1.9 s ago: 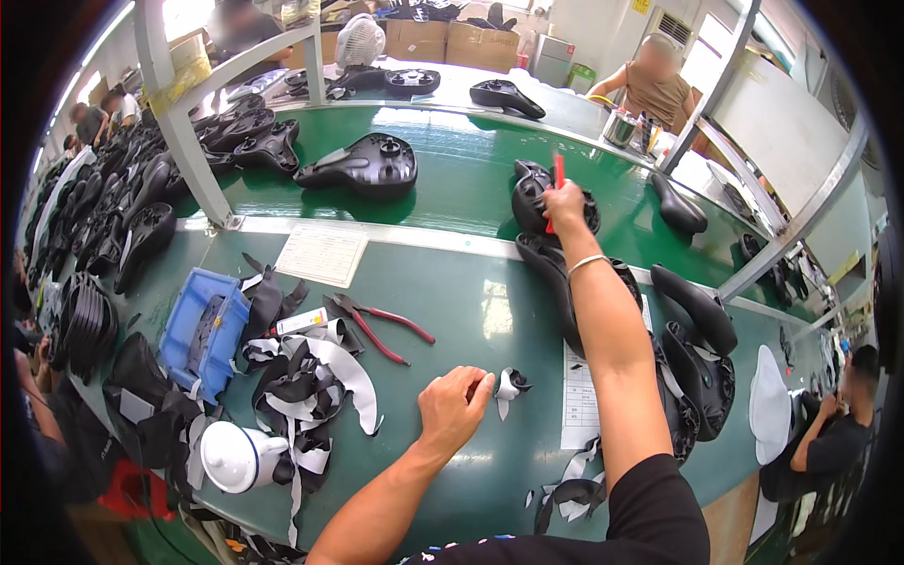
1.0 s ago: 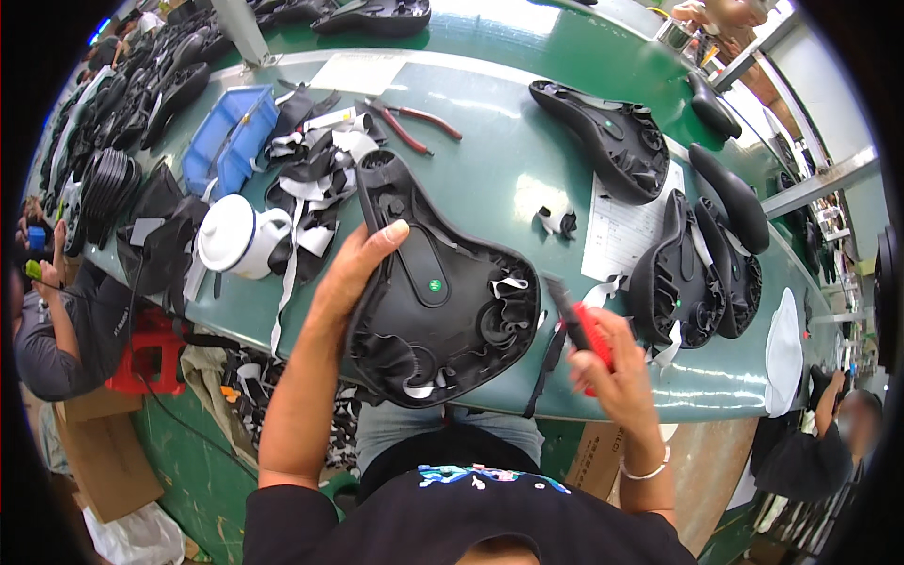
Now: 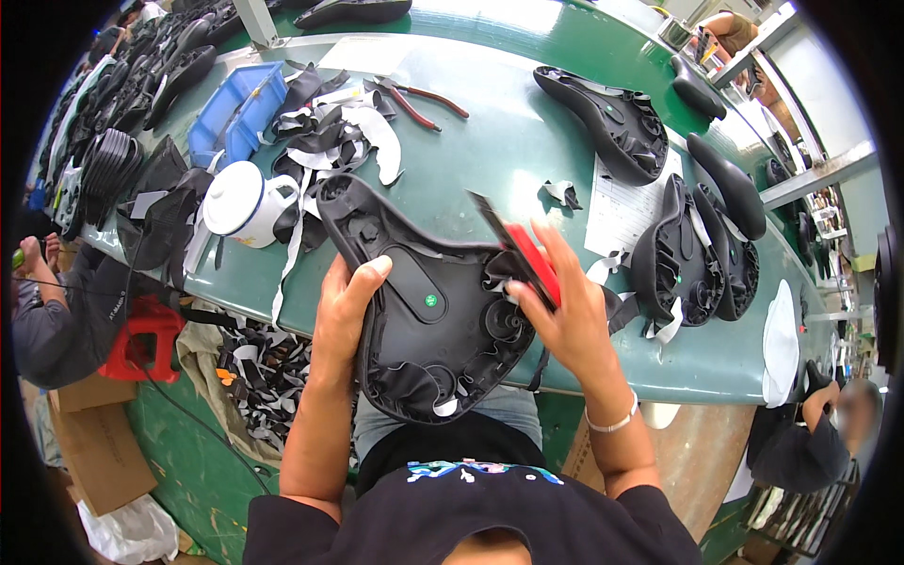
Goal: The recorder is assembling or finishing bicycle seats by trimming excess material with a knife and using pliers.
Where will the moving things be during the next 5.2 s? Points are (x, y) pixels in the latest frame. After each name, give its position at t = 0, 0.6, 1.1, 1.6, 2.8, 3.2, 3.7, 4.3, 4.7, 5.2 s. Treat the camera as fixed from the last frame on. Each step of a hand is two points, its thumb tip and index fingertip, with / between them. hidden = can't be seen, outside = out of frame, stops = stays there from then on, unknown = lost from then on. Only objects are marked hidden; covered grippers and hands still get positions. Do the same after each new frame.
red utility knife: (525, 254) (564, 302) (538, 332) (535, 303) (536, 237) (556, 260) (553, 301) (568, 349) (577, 414) (660, 316)
black bicycle seat: (431, 311) (437, 328) (440, 328) (428, 322) (443, 314) (434, 287) (439, 276) (463, 371) (472, 373) (446, 56)
black and white trim strip: hidden hidden hidden hidden hidden (467, 231) (406, 188) (490, 316) (301, 196) (461, 244)
left hand: (377, 264)/(381, 250) (496, 297)/(461, 300) (433, 221)/(444, 234) (503, 262)/(464, 269) (435, 226)/(409, 235) (496, 250)/(492, 238) (397, 171)/(401, 175) (450, 322)/(439, 296) (206, 143)/(231, 152) (430, 147)/(440, 170)
right hand: (530, 285)/(560, 223) (573, 331)/(572, 282) (555, 372)/(552, 326) (547, 336)/(547, 291) (520, 284)/(529, 226) (539, 298)/(553, 248) (574, 332)/(561, 281) (587, 380)/(578, 340) (570, 430)/(583, 391) (653, 327)/(675, 293)

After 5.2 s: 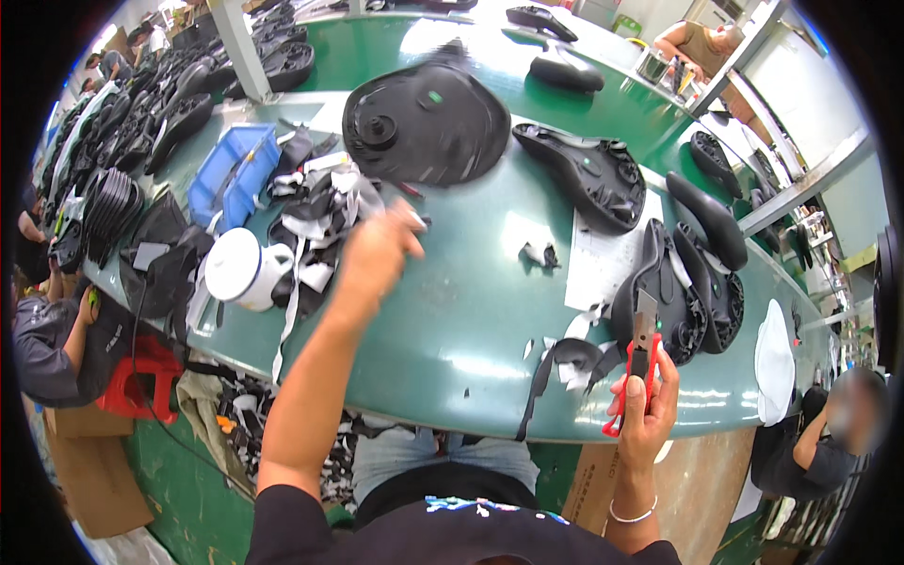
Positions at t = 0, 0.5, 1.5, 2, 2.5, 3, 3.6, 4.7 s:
red utility knife: (638, 364) (584, 82) (546, 70) (484, 275) (569, 347) (518, 401) (615, 280) (531, 356)
black bicycle seat: (427, 124) (286, 68) stops
black bicycle seat: (565, 68) (565, 68) (523, 57) (491, 160) (425, 323) (423, 357) (429, 372) (439, 358)
black and white trim strip: (445, 313) (515, 326) (515, 326) (515, 326) (515, 326) (515, 326) hidden hidden
black and white trim strip: hidden hidden hidden hidden hidden hidden (549, 311) (418, 265)
left hand: (414, 220)/(424, 239) (462, 239)/(450, 250) (472, 245)/(461, 258) (434, 195)/(444, 207) (432, 247)/(432, 246) (389, 283)/(387, 280) (381, 324)/(335, 286) (473, 284)/(464, 274)
right hand: (631, 376)/(653, 341) (571, 69)/(576, 72) (537, 59)/(545, 61) (522, 276)/(495, 246) (562, 370)/(565, 323) (519, 436)/(528, 387) (580, 299)/(600, 261) (542, 385)/(540, 341)

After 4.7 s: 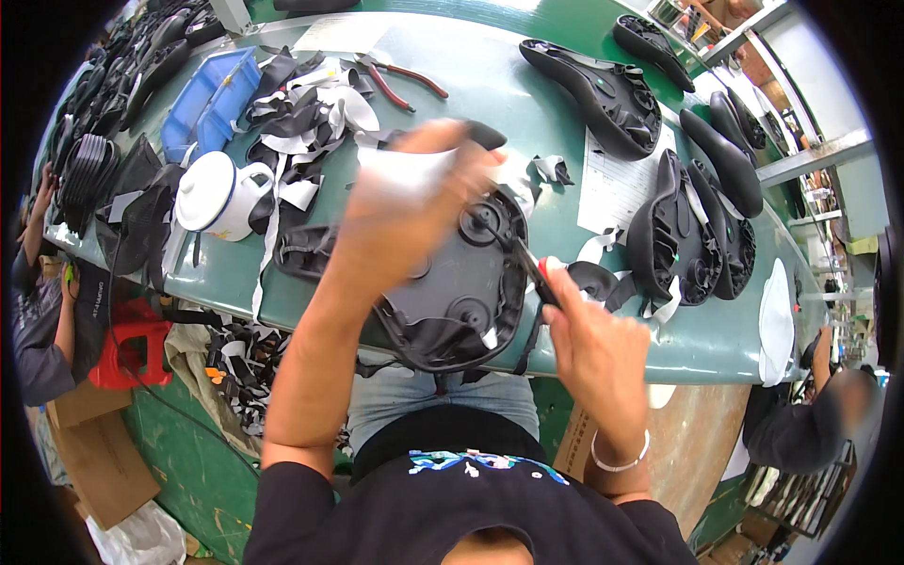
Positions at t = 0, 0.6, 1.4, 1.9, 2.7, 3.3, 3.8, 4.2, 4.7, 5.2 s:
red utility knife: (544, 278) (523, 266) (551, 296) (587, 316) (617, 283) (663, 130) outside (584, 23) (612, 244) (551, 324)
black bicycle seat: (438, 282) (458, 338) (460, 345) (465, 331) (447, 276) (425, 136) outside stops
black bicycle seat: (653, 49) (653, 49) (653, 49) (653, 49) (653, 49) (653, 49) outside outside (470, 239) (454, 273)
black and white trim strip: (417, 167) (475, 164) (475, 164) (475, 164) (475, 164) (475, 164) hidden hidden hidden hidden
left hand: (484, 182)/(472, 175) (323, 254)/(399, 292) (427, 131)/(443, 170) (451, 354)/(425, 301) (461, 346)/(409, 304) (358, 105)/(383, 109) (517, 160)/(514, 156) (460, 97)/(487, 111) (477, 160)/(468, 166) (425, 189)/(421, 193)
right hand: (556, 313)/(555, 262) (574, 283)/(541, 246) (580, 331)/(553, 279) (587, 333)/(579, 284) (582, 312)/(631, 260) (645, 139)/(654, 138) outside (567, 9)/(569, 19) (594, 267)/(604, 220) (547, 367)/(563, 314)

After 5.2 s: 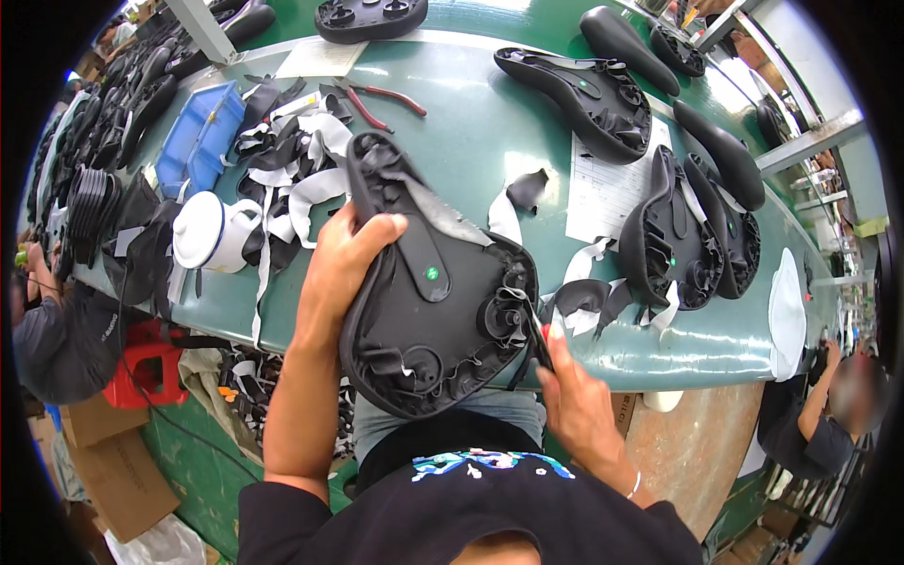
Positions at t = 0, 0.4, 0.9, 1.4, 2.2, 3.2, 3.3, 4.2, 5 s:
red utility knife: (541, 339) (517, 247) (592, 286) (547, 280) (556, 315) (552, 392) (562, 390) (580, 271) (554, 326)
black bicycle seat: (435, 297) (424, 330) (442, 327) (449, 315) (460, 362) (471, 316) (464, 317) (429, 224) (440, 247)
left hand: (399, 218)/(400, 218) (351, 288)/(339, 262) (505, 262)/(486, 257) (469, 223)/(468, 199) (89, 284)/(132, 304) (475, 382)/(412, 319) (469, 382)/(417, 325) (465, 307)/(472, 289) (464, 206)/(466, 206)
right hand: (539, 382)/(551, 329) (526, 274)/(543, 214) (578, 309)/(589, 253) (560, 311)/(562, 268) (591, 340)/(562, 293) (543, 405)/(559, 361) (556, 400)/(574, 356) (575, 296)/(580, 253) (574, 360)/(552, 316)

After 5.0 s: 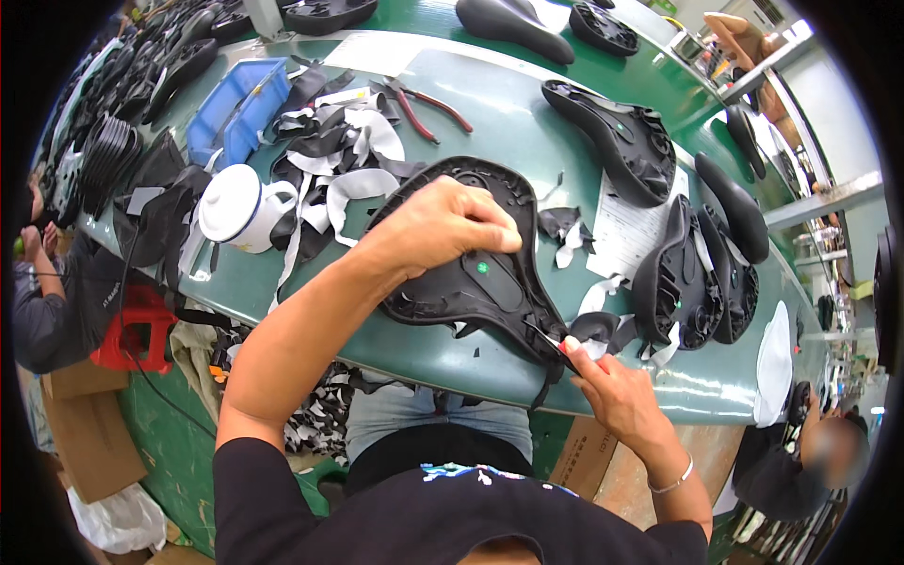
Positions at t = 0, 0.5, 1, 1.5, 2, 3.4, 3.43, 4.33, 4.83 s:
red utility knife: (565, 350) (559, 298) (639, 51) (604, 43) (657, 247) (621, 241) (639, 235) (537, 326) (549, 308)
black bicycle seat: (466, 261) (465, 267) outside stops
black bicycle seat: (511, 25) (511, 25) (485, 3) outside (500, 200) (427, 340) (427, 340) (430, 331) (434, 311)
black bicycle seat: (605, 28) (605, 28) (605, 28) (582, 10) (652, 125) stops
left hand: (508, 228)/(507, 228) (449, 179)/(421, 195) (480, 44)/(498, 19) (486, 21)/outside (378, 132)/(412, 109) (355, 268)/(334, 242) (352, 266)/(320, 237) (515, 252)/(521, 264) (476, 241)/(455, 231)
right hand: (578, 384)/(566, 341) (574, 308)/(579, 273) (622, 47)/(627, 47) (591, 33)/(595, 38) (646, 250)/(642, 226) (583, 269)/(604, 232) (599, 260)/(619, 231) (548, 373)/(549, 320) (564, 342)/(561, 298)

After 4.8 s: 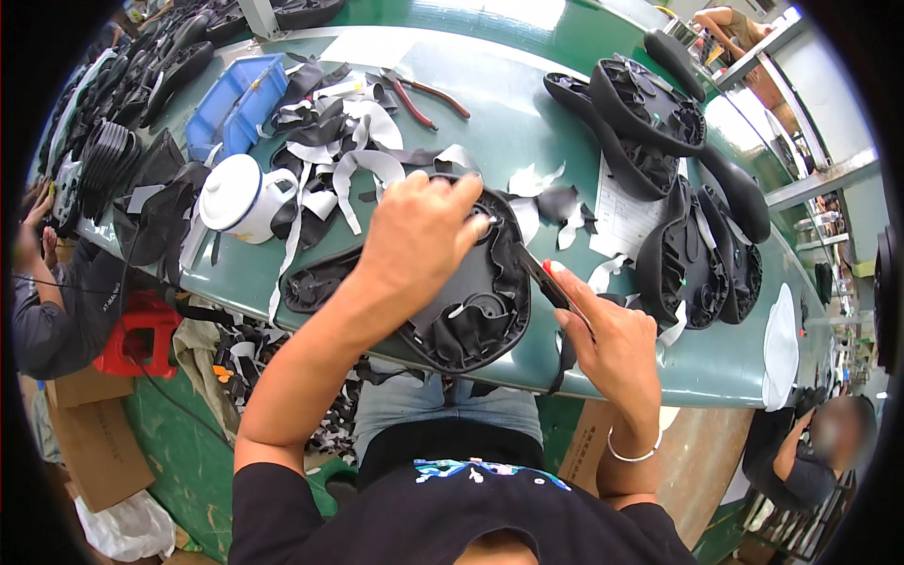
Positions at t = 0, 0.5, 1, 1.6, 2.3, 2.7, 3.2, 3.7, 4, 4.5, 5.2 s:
red utility knife: (554, 287) (540, 314) (567, 290) (577, 288) (552, 404) (580, 218) (605, 157) (774, 227) (734, 212) outside (550, 25)
black bicycle seat: (438, 290) (438, 277) (482, 351) (485, 322) (489, 328) (453, 304) (474, 261) (552, 326) (466, 102) outside outside
black bicycle seat: (674, 64) (674, 64) (674, 64) (674, 64) (674, 64) (674, 64) (674, 64) (674, 64) (674, 64) (674, 64) outside
black and white trim strip: hidden hidden hidden hidden (542, 331) (531, 236) (561, 183) (741, 223) hidden hidden hidden
left hand: (478, 221)/(456, 211) (407, 150)/(414, 178) (185, 282)/(247, 351) (454, 345)/(430, 288) (485, 389)/(397, 319) (404, 324)/(397, 290) (516, 382)/(493, 369) (483, 363)/(484, 327) (460, 110)/(467, 112) (527, 176)/(520, 170) (531, 192)/(528, 187)
right hand: (570, 322)/(565, 276) (557, 337)/(552, 284) (608, 312)/(570, 281) (595, 318)/(581, 266) (541, 435)/(559, 387) (541, 263)/(560, 216) (584, 187)/(586, 168) (765, 218)/(788, 216) (715, 220)/(730, 210) (631, 4)/(647, 2) (548, 31)/(554, 23)

